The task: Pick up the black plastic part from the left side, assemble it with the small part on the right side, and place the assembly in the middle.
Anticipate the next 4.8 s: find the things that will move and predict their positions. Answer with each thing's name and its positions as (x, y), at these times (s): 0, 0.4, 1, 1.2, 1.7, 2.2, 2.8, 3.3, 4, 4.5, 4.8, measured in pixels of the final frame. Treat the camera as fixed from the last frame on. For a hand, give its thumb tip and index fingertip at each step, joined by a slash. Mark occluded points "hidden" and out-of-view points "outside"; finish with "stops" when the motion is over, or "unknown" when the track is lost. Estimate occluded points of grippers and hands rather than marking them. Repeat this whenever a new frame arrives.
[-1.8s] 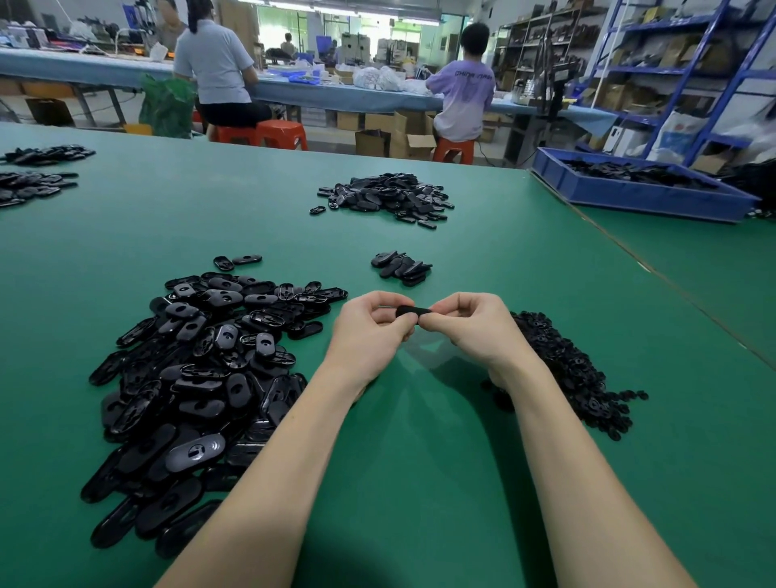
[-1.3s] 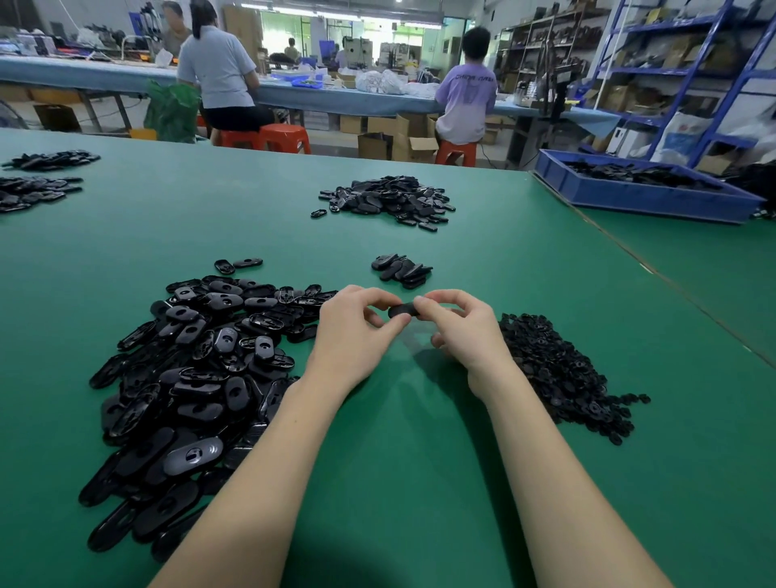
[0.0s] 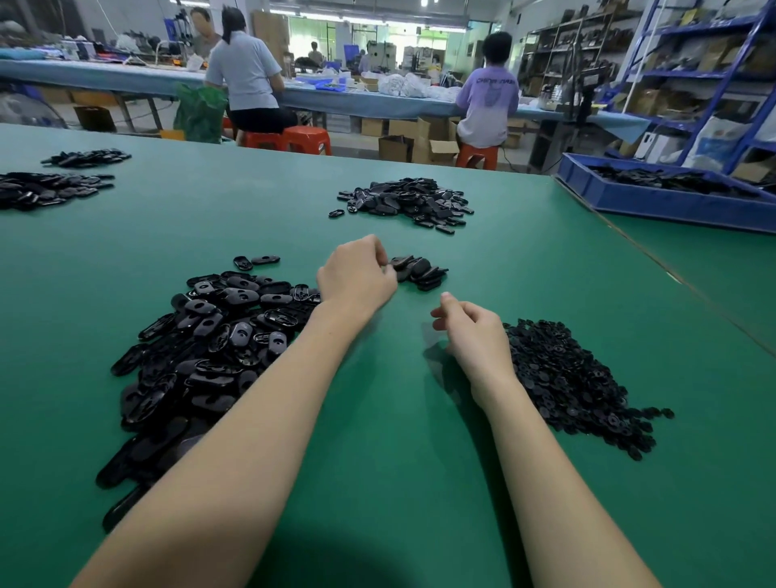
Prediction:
black oval plastic part: hidden hidden (347, 290) (368, 262) (437, 315) (442, 319) (440, 315) (437, 310) (441, 311) (434, 306) (431, 306)
small round black plastic button: hidden hidden hidden hidden hidden hidden (478, 318) (447, 308) (446, 312) hidden hidden
left hand: (385, 262)/(384, 260) (325, 286)/(338, 275) (335, 283)/(345, 280) (363, 261)/(368, 256) (450, 319)/(455, 316) (444, 326)/(439, 316) (436, 324)/(432, 303) (439, 318)/(428, 296) (442, 314)/(438, 296) (438, 313)/(432, 292) (436, 317)/(431, 298)
right hand: (444, 292)/(431, 319) (435, 300)/(428, 327) (431, 304)/(427, 330) (432, 302)/(428, 329) (457, 303)/(454, 306) (510, 328)/(504, 328) (482, 320)/(482, 322) (446, 311)/(449, 309) (446, 313)/(450, 309) (438, 306)/(447, 310) (439, 304)/(444, 309)

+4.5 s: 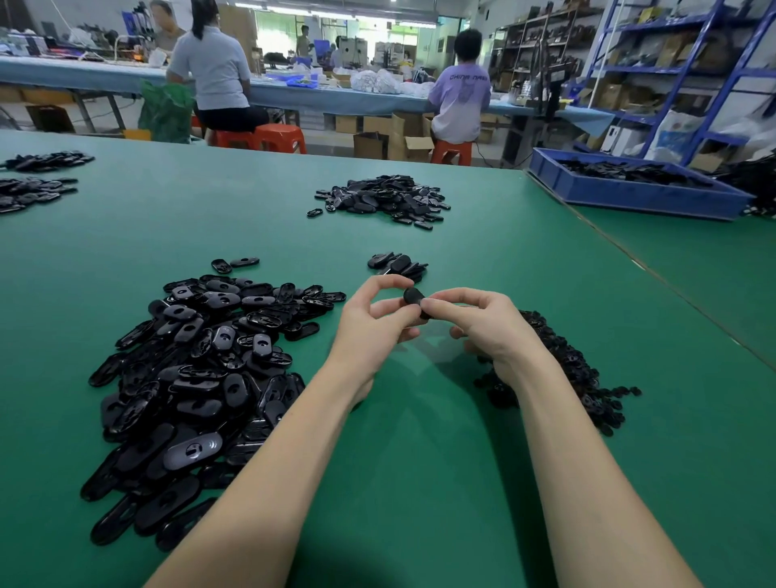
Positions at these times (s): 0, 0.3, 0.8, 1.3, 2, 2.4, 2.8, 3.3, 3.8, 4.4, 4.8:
black oval plastic part: (416, 301) (413, 302) (411, 310) (412, 319) (411, 306) (405, 264) (402, 258) (380, 260) stops
black oval plastic part: hidden hidden hidden hidden hidden hidden hidden hidden hidden (303, 275) (413, 275)
left hand: (420, 307)/(413, 287) (418, 311)/(413, 293) (417, 319)/(413, 302) (415, 333)/(418, 317) (407, 317)/(411, 300) (412, 266)/(400, 263) (408, 255)/(396, 254) (366, 265)/(361, 261) (287, 281)/(272, 270) (296, 274)/(299, 261) (410, 275)/(410, 273)
right hand: (420, 301)/(428, 305) (420, 299)/(426, 304) (424, 310)/(426, 307) (421, 321)/(426, 321) (425, 293)/(430, 293) (425, 291)/(420, 317) (418, 294)/(415, 321) (400, 318)/(405, 330) (381, 315)/(384, 320) (385, 317)/(386, 321) (430, 287)/(420, 296)

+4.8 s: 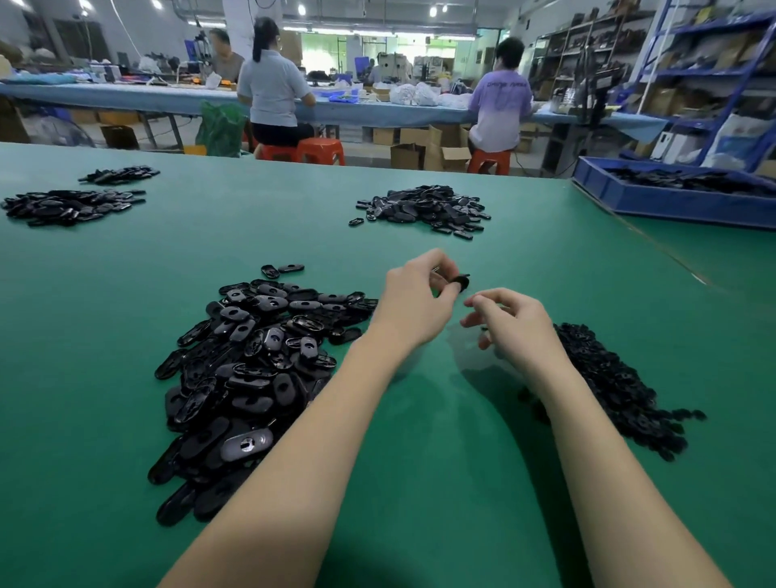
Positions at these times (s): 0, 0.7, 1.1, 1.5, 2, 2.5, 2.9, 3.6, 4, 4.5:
black oval plastic part: (458, 284) (452, 314) (446, 307) (459, 306) (460, 295) (467, 298) (468, 302) (463, 301) (464, 306) (466, 313)
small round black plastic button: hidden hidden (476, 314) (474, 300) (467, 300) hidden hidden hidden hidden hidden
left hand: (455, 284)/(456, 282) (440, 320)/(443, 296) (436, 324)/(449, 304) (453, 317)/(465, 300) (454, 289)/(458, 286) (461, 290)/(470, 289) (461, 292)/(475, 290) (465, 310)/(463, 295) (463, 319)/(464, 305) (465, 324)/(462, 313)
right hand: (476, 297)/(465, 305) (493, 327)/(486, 326) (480, 307)/(475, 314) (472, 304)/(476, 295) (468, 303)/(471, 303) (470, 302)/(476, 302) (471, 303)/(480, 302) (471, 305)/(471, 303) (470, 313)/(476, 311) (467, 319)/(480, 321)

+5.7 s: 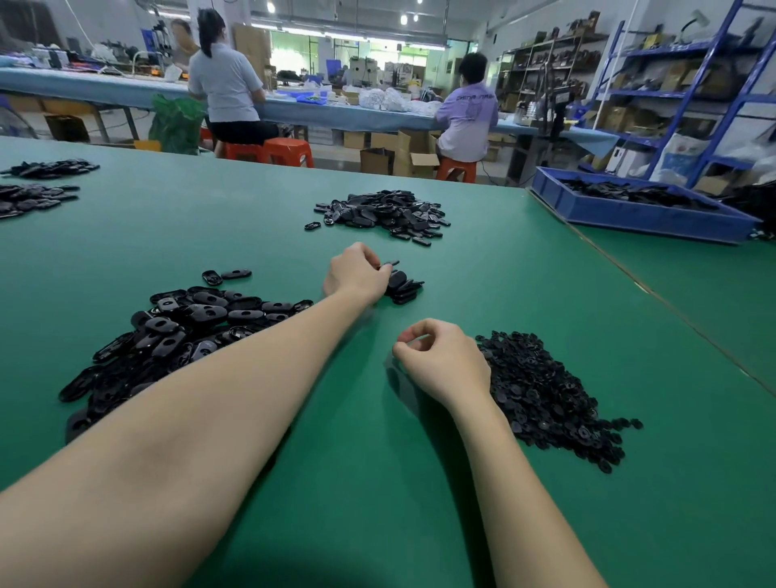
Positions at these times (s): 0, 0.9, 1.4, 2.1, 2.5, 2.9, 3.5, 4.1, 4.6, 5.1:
black oval plastic part: (387, 265) (372, 276) stops
black oval plastic part: hidden hidden hidden (284, 290) (361, 296) (408, 331) (409, 333) (415, 322) stops
small round black plastic button: hidden hidden hidden hidden hidden hidden (461, 352) (426, 319) (427, 319) hidden
left hand: (390, 260)/(378, 265) (319, 260)/(322, 262) (268, 297)/(274, 292) (266, 290)/(276, 285) (358, 294)/(362, 287) (403, 337)/(407, 319) (399, 341)/(408, 320) (408, 322)/(407, 310) (414, 330)/(411, 310) (416, 332)/(412, 312)
right hand: (402, 342)/(404, 343) (402, 343)/(401, 348) (392, 340)/(397, 340) (384, 341)/(387, 343) (412, 327)/(410, 331) (480, 345)/(466, 337) (471, 348)/(468, 347) (430, 319)/(428, 314) (427, 323)/(434, 324) (424, 320)/(431, 322)

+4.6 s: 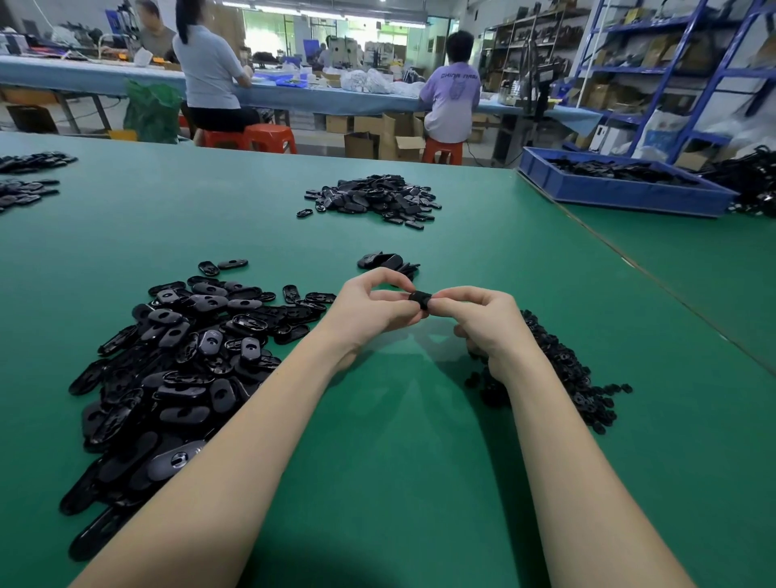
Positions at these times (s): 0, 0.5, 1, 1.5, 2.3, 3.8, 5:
black oval plastic part: (420, 298) (420, 300) (414, 305) (414, 310) (414, 308) (370, 260) (370, 260)
left hand: (415, 310)/(412, 291) (417, 312)/(413, 294) (412, 315)/(417, 303) (413, 322)/(416, 311) (407, 319)/(417, 307) (273, 277)/(290, 264) (286, 289)/(302, 284)
right hand: (427, 303)/(434, 304) (424, 301)/(431, 302) (418, 309)/(427, 308) (417, 316)/(427, 315) (421, 307)/(432, 303) (393, 322)/(398, 327) (387, 315)/(396, 326)

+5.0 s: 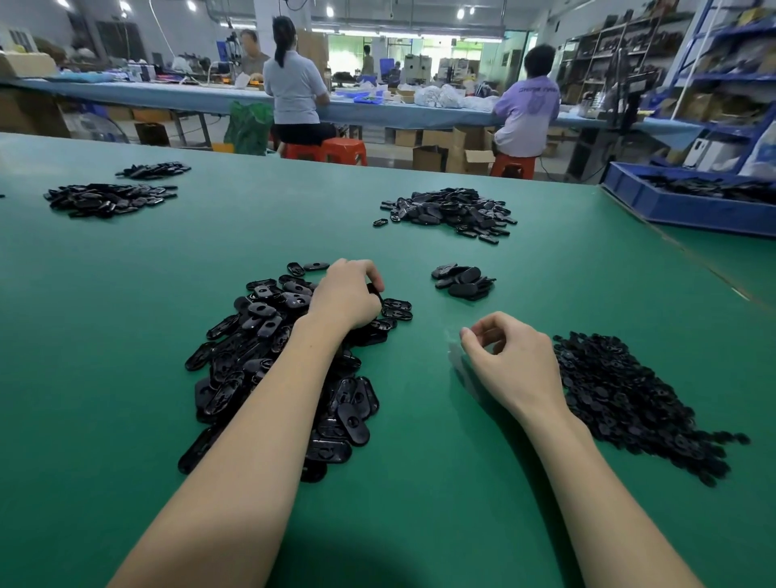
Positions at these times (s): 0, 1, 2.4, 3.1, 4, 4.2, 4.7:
black oval plastic part: (375, 295) (518, 325) (503, 329) (511, 323) (513, 324) (508, 322) (505, 321)
left hand: (367, 294)/(382, 290) (518, 334)/(515, 310) (493, 325)/(501, 322) (500, 331)/(509, 316) (504, 331)/(510, 316) (505, 333)/(509, 321) (505, 334)/(508, 323)
right hand: (465, 327)/(473, 340) (530, 315)/(529, 312) (530, 320)/(529, 320) (523, 321)/(525, 320) (513, 327)/(524, 326) (509, 329)/(519, 329) (507, 328)/(520, 330)

